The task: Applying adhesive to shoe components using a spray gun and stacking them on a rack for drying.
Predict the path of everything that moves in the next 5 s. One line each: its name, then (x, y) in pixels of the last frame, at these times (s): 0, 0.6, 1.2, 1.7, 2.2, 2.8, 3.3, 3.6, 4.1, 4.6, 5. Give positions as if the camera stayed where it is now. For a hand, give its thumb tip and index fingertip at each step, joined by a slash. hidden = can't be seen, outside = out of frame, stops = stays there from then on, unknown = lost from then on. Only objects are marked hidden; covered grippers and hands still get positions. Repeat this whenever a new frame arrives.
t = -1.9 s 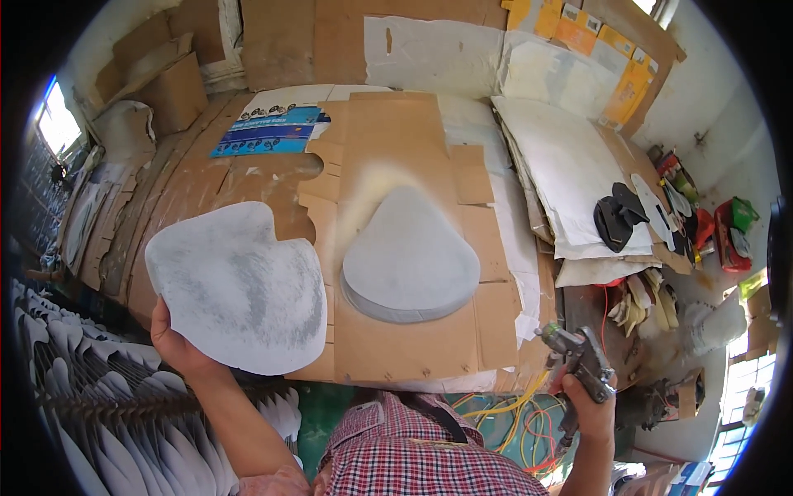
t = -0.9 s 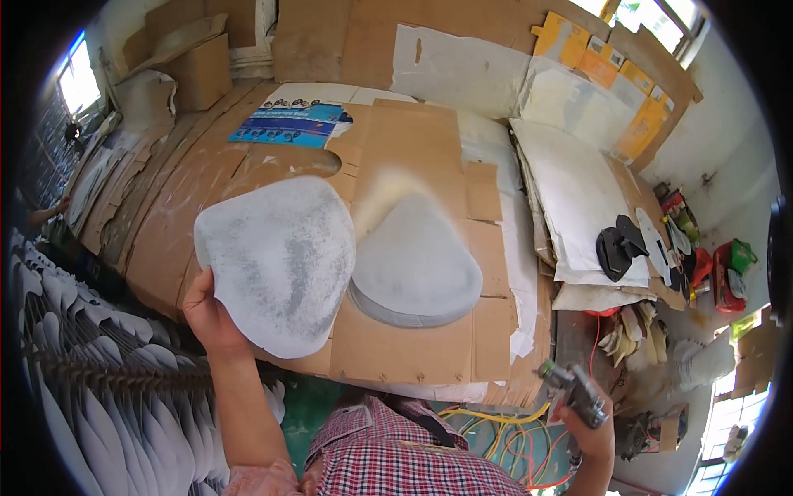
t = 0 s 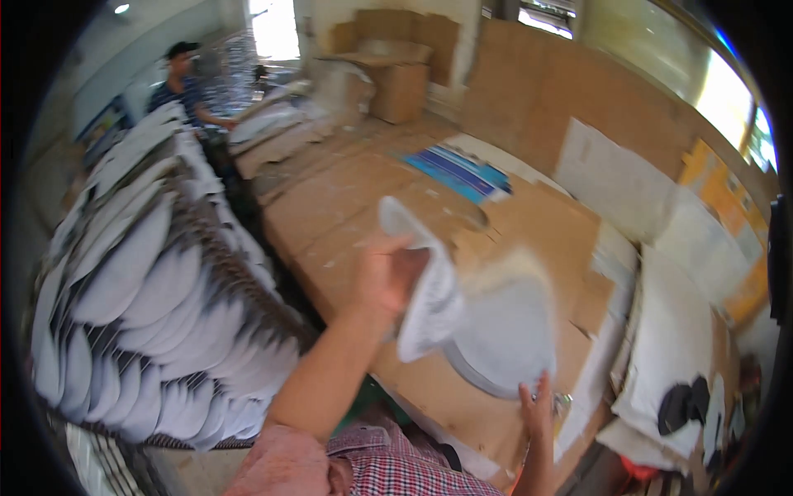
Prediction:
metal spray gun: (558, 404) hidden hidden hidden hidden hidden hidden (564, 413) (578, 474) (554, 492) (558, 487)
grey rounded triangular sheet: (428, 283) (287, 97) (70, 194) (111, 235) (111, 235) (111, 235) (111, 235) hidden hidden hidden hidden
grey rounded triangular sheet: (506, 332) (506, 332) (506, 332) (506, 332) (506, 332) (506, 332) (506, 332) (506, 332) (506, 332) (523, 330) (598, 297)
left hand: (409, 236)/(408, 217) (141, 109)/(146, 84) unknown
right hand: (522, 391)/(541, 375) (472, 86)/(468, 62) (140, 106)/(145, 80) (180, 124)/(184, 107) (418, 225)/(419, 220) (486, 255)/(485, 246) (508, 346)/(519, 329) (553, 417)/(574, 400) (570, 476)/(587, 451) (548, 492)/(569, 472) (558, 490)/(575, 466)

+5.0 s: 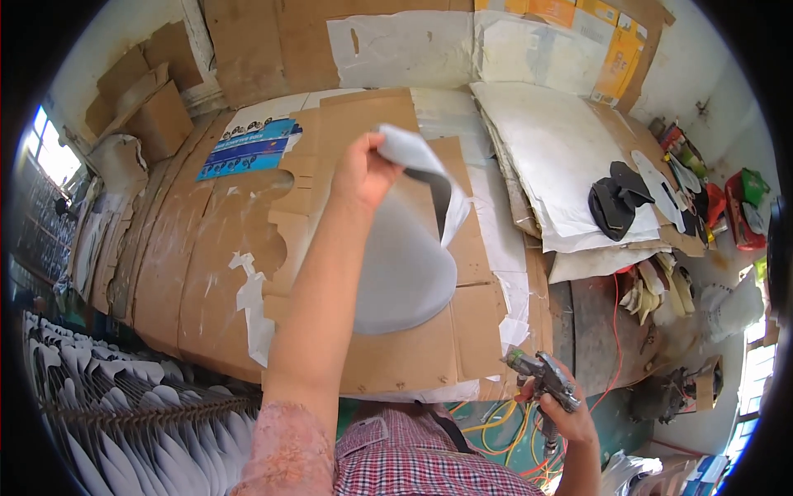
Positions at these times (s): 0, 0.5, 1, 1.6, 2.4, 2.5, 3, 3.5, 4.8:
metal spray gun: (545, 378) (581, 395) (528, 315) (471, 300) (471, 300) (471, 300) (471, 300) (471, 300) hidden
grey rounded triangular sheet: (431, 177) (278, 227) (208, 298) (192, 330) (208, 337) (201, 345) (198, 377) (189, 391) hidden
black mobile phone: hidden hidden hidden hidden hidden hidden (374, 495) (366, 470) hidden
left hand: (375, 140)/(381, 132) (170, 200)/(187, 179) (127, 303)/(137, 289) (112, 317)/(120, 306) (127, 334)/(134, 322) (123, 345)/(129, 334) (133, 381)/(138, 367) (129, 388)/(133, 370) unknown
right hand: (542, 398)/(543, 357) (563, 422)/(573, 378) (510, 339)/(526, 307) outside/(472, 495) outside outside (401, 489)/(386, 478) (377, 482)/(361, 469) unknown

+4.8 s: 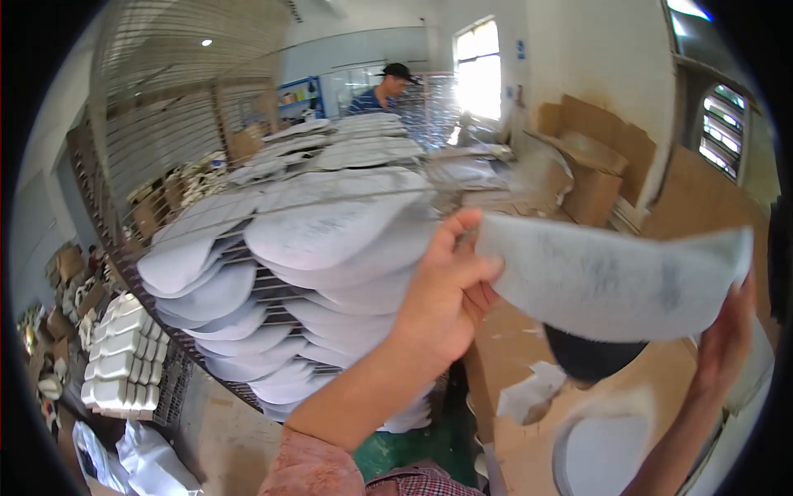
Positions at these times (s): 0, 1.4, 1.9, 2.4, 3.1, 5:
left hand: (489, 259)/(474, 218) (463, 424)/(480, 410) (549, 480)/(570, 467) (546, 448)/(559, 432) (519, 405)/(524, 399) (564, 429)/(567, 424)
right hand: (731, 282)/(730, 247) outside outside unknown

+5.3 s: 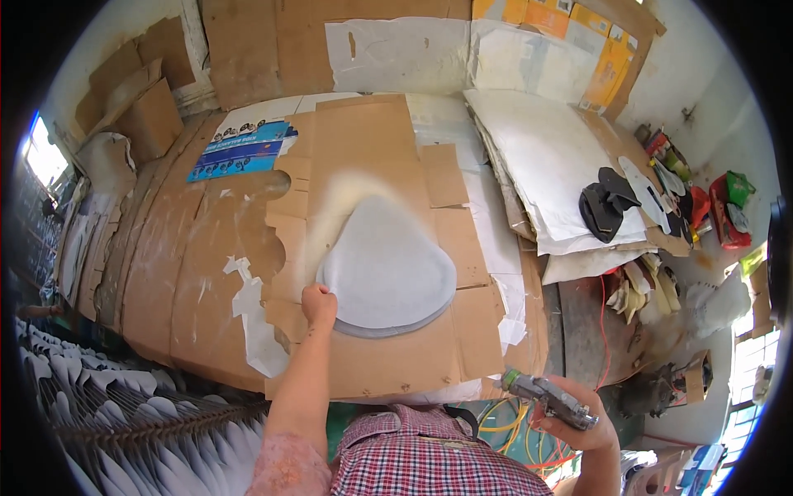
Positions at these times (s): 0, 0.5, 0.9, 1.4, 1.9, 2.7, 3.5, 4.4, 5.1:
metal spray gun: (553, 399) (582, 375) (574, 374) (564, 405) (555, 427) (559, 443) (575, 411) (572, 424) (458, 319)
grey rounded triangular sheet: (387, 267) (385, 266) (408, 252) (435, 97) (216, 288) (200, 351) (216, 357) (235, 300) (259, 291)
left hand: (326, 296)/(324, 294) (341, 302)/(333, 291) (392, 243)/(384, 219) (350, 66)/(347, 60) (140, 273)/(154, 253) (143, 340)/(153, 315) (151, 347)/(158, 325) (169, 335)/(174, 309) (185, 289)/(179, 269)
right hand: (544, 422)/(550, 376) (564, 408)/(571, 365) (563, 402)/(569, 359) (559, 430)/(560, 385) (542, 452)/(546, 409) (542, 464)/(555, 419) (550, 447)/(565, 394) (558, 447)/(566, 402) (442, 321)/(448, 288)

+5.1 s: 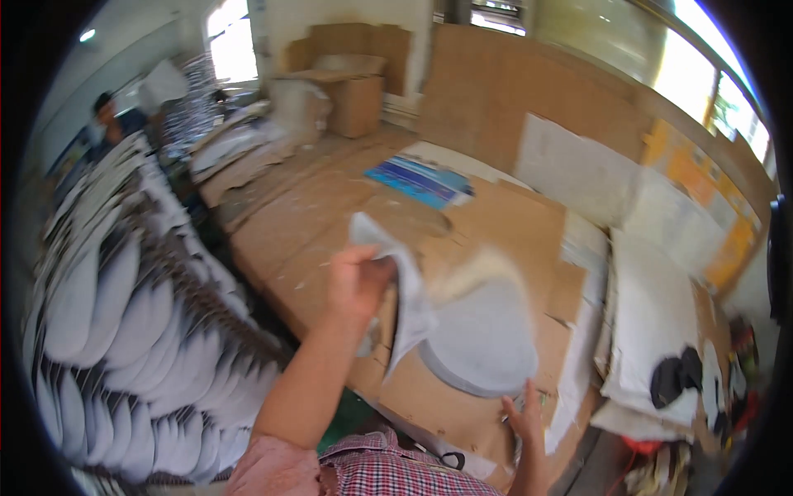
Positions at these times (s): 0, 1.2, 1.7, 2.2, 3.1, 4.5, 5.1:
metal spray gun: (515, 409) (515, 409) (515, 409) (515, 409) (575, 429) (540, 477) (532, 495)
grey rounded triangular sheet: (399, 291) (42, 157) hidden hidden hidden hidden hidden
grey rounded triangular sheet: (483, 335) (483, 335) (483, 335) (483, 335) (481, 338) (334, 275) (337, 284)
right hand: (505, 403)/(526, 380) (324, 204)/(328, 190) (351, 235)/(354, 229) (480, 374)/(492, 362) (555, 455)/(571, 434) outside/(536, 482) outside/(538, 495)

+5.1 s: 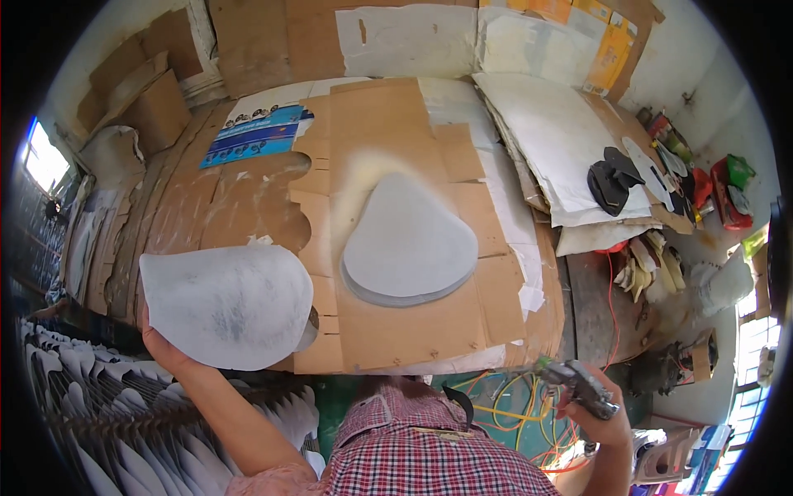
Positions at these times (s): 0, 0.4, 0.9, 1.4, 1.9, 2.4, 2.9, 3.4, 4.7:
metal spray gun: (579, 387) (580, 338) (584, 354) (577, 367) (597, 323) (541, 293) (512, 276) hidden (216, 430)
grey rounded triangular sheet: (229, 306) (243, 301) (255, 303) (279, 302) (275, 285) (293, 290) (242, 298) (45, 268) hidden
left hand: (151, 300)/(162, 272) (166, 307)/(178, 280) (179, 306)/(195, 280) (188, 296)/(198, 272) (194, 287)/(202, 264) (202, 256)/(212, 235) (142, 267)/(150, 243) unknown
right hand: (568, 406)/(572, 364) (563, 359)/(575, 318) (569, 376)/(578, 332) (570, 387)/(575, 346) (585, 344)/(590, 310) (533, 305)/(536, 280) (478, 285)/(481, 253) (240, 140)/(222, 118) (260, 225)/(260, 219)

